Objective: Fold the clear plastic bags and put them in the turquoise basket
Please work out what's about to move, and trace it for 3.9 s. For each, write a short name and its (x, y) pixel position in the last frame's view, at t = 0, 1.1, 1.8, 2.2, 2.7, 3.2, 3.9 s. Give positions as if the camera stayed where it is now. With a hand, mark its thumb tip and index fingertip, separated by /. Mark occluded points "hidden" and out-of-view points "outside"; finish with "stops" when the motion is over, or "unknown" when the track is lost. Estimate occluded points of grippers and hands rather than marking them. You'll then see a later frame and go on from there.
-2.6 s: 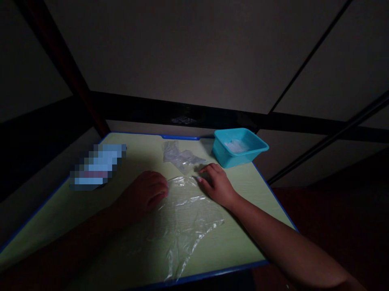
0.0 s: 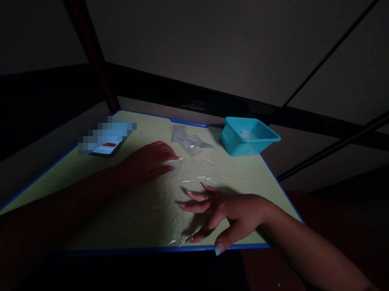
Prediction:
clear plastic bag: (180, 191) (183, 182) (185, 180) (184, 178) (188, 180) (182, 180) (180, 183)
left hand: (174, 168)/(179, 163) (183, 188)/(178, 193) (178, 176)/(172, 182) (176, 177)/(172, 178) (179, 190)/(190, 173) (176, 203)/(185, 167) (174, 181)/(183, 153)
right hand: (216, 252)/(190, 246) (215, 196)/(186, 195) (203, 196)/(213, 199) (202, 188)/(214, 192) (204, 177)/(204, 173) (195, 229)/(185, 189) (194, 211)/(185, 177)

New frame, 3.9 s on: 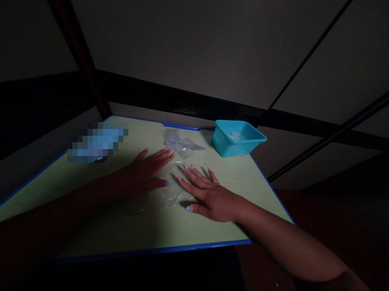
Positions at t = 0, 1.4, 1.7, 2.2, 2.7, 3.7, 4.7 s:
left hand: (167, 184)/(175, 156) (153, 159)/(149, 158) (152, 161)/(146, 161) (155, 157)/(156, 159) (149, 150)/(151, 147) (158, 165)/(168, 147) (166, 205)/(181, 174)
right hand: (187, 212)/(178, 179) (205, 166)/(207, 163) (209, 168)/(208, 168) (203, 166)/(203, 161) (211, 167)/(206, 162) (189, 237)/(174, 219) (187, 219)/(178, 208)

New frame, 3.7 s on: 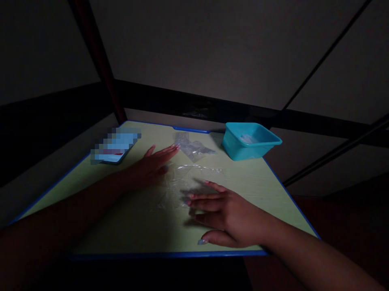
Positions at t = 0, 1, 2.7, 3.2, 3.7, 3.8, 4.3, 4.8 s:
clear plastic bag: (179, 188) (182, 185) (185, 180) (186, 182) (187, 188) (187, 188) (186, 188) (182, 188)
left hand: (170, 168)/(179, 150) (179, 208)/(192, 177) (175, 188)/(177, 178) (174, 194)/(179, 186) (174, 191)/(183, 164) (175, 186)/(182, 165) (171, 166)/(171, 160) (171, 166)/(173, 160)
right hand: (201, 243)/(186, 223) (199, 224)/(189, 212) (203, 205)/(196, 203) (203, 218)/(190, 209) (206, 191)/(202, 167) (207, 188)/(202, 166) (216, 172)/(220, 171) (207, 202)/(201, 190)

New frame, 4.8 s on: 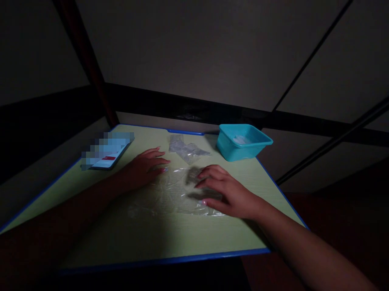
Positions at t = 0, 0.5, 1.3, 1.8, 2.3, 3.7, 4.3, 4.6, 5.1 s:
clear plastic bag: (177, 192) (173, 192) (179, 187) (186, 180) (185, 184) (186, 176) stops
left hand: (166, 169)/(168, 163) (166, 169)/(168, 161) (178, 202)/(186, 180) (174, 193)/(188, 186) (175, 201)/(188, 199) (169, 167)/(165, 173) (167, 165)/(164, 171) (167, 166)/(163, 172) (166, 168)/(161, 172)
right hand: (203, 203)/(197, 192) (205, 234)/(195, 229) (201, 229)/(186, 215) (202, 205)/(194, 195) (205, 206)/(209, 207) (213, 170)/(220, 179) (210, 171)/(212, 175) stops

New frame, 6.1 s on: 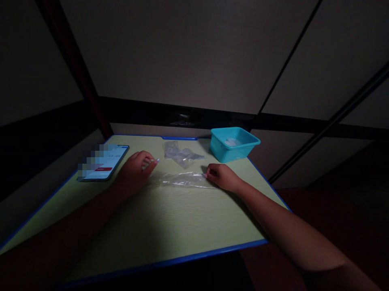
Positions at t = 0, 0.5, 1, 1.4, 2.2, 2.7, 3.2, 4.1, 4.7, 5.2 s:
left hand: (158, 161)/(154, 162) (176, 206)/(187, 180) (177, 204)/(186, 183) (171, 186)/(180, 174) (170, 181)/(171, 178) (168, 183)/(168, 179) (166, 176)/(162, 182) (168, 174)/(165, 181) (169, 174)/(164, 181) (167, 178)/(164, 182)
right hand: (206, 175)/(209, 178) (205, 176)/(208, 177) (205, 174)/(208, 176) (205, 177)/(206, 177) (204, 174)/(206, 177) (204, 175)/(206, 177) (206, 173)/(207, 176) (215, 170)/(213, 167) (214, 167)/(211, 165) (211, 167)/(211, 164)

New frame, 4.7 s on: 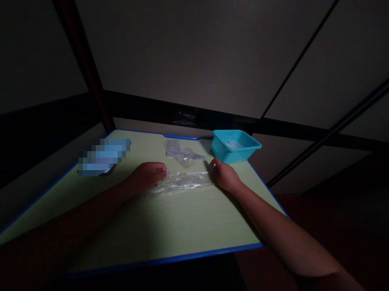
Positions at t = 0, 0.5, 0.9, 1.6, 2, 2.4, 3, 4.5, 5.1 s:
left hand: (169, 172)/(164, 178) (167, 176)/(164, 180) (167, 176)/(162, 180) (162, 163)/(153, 171) (160, 192)/(154, 190) (155, 197)/(147, 193) (193, 208)/(193, 181) (181, 196)/(173, 180) (160, 193)/(151, 174)
right hand: (214, 168)/(211, 166) (211, 168)/(211, 164) (197, 186)/(190, 169) (195, 190)/(190, 172) unknown

